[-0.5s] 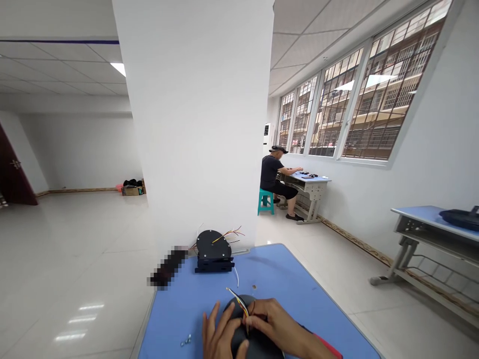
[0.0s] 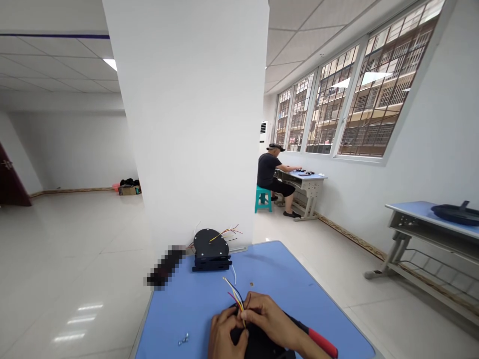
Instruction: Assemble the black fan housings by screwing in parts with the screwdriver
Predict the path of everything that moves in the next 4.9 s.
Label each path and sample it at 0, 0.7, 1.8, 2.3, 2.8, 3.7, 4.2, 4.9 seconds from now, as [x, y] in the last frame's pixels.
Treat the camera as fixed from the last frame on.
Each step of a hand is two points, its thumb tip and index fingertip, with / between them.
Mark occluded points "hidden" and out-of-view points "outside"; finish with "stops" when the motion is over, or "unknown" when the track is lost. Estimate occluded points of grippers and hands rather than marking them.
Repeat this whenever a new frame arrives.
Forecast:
black fan housing with wires: [249, 336] [253, 329] [252, 328] [253, 335] [256, 335] [259, 341] [257, 336] [255, 334]
right hand: [238, 309]/[238, 327] [244, 317]/[244, 329] [250, 312]/[248, 324] [259, 327]/[252, 332] [257, 331]/[251, 333] [251, 319]/[250, 329] [245, 305]/[247, 309] [271, 330]/[257, 303]

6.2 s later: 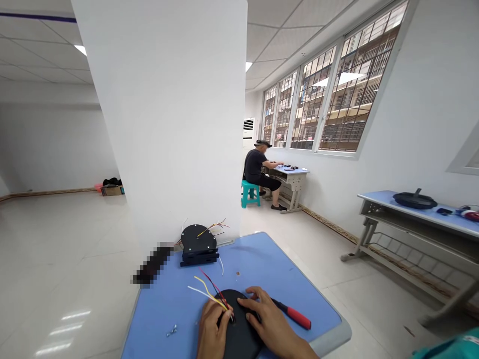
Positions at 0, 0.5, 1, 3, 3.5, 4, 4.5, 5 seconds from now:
black fan housing with wires: [239, 325] [239, 325] [236, 323] [230, 320] stops
left hand: [228, 307]/[232, 318] [233, 314]/[236, 306] [231, 311]/[235, 315] [220, 325]/[228, 317] [229, 324]/[232, 316] [227, 332]/[231, 314] [229, 323]/[233, 302] [222, 307]/[216, 298]
right hand: [249, 315]/[237, 301] [251, 306]/[241, 298] outside/[242, 338] [243, 320]/[239, 330] [231, 310]/[233, 316] [232, 311]/[227, 308] [233, 295]/[231, 308] [229, 293]/[222, 296]

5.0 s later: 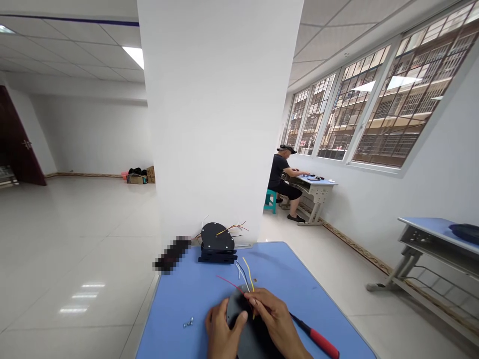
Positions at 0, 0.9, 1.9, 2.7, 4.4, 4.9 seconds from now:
left hand: [238, 309]/[231, 299] [240, 324]/[256, 312] [258, 342]/[256, 310] [257, 344]/[250, 302] [195, 324]/[193, 318] [186, 322]/[186, 327]
right hand: [250, 298]/[241, 299] [248, 294]/[240, 301] [280, 353]/[271, 314] [282, 357]/[291, 358] unknown

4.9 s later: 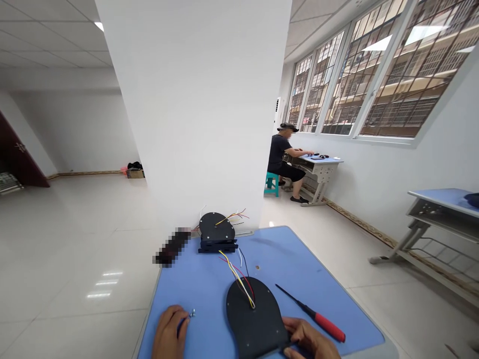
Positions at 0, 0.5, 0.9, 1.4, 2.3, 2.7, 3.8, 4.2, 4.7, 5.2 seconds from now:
red-handled screwdriver: [314, 314] [314, 314] [314, 314] [314, 314] [314, 314] [314, 314] [264, 326] [259, 328] [254, 328] hidden
left hand: [187, 313]/[189, 316] [244, 336]/[249, 341] [239, 341]/[249, 347] [239, 348]/[250, 347] [238, 344]/[248, 348] [241, 345]/[253, 350] [243, 348]/[256, 348] [243, 348]/[257, 346] [242, 346]/[255, 346] [245, 342]/[257, 345]

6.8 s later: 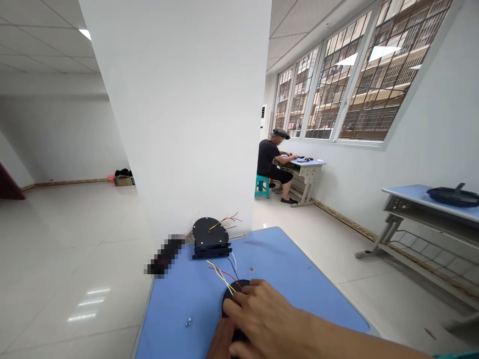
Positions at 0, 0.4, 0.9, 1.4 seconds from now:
left hand: [256, 356]/[250, 320] [251, 342]/[249, 317] [252, 355]/[248, 314] [242, 355]/[236, 314]
right hand: [232, 337]/[237, 325] [235, 346]/[234, 330] [234, 345]/[235, 327] [254, 317]/[247, 314]

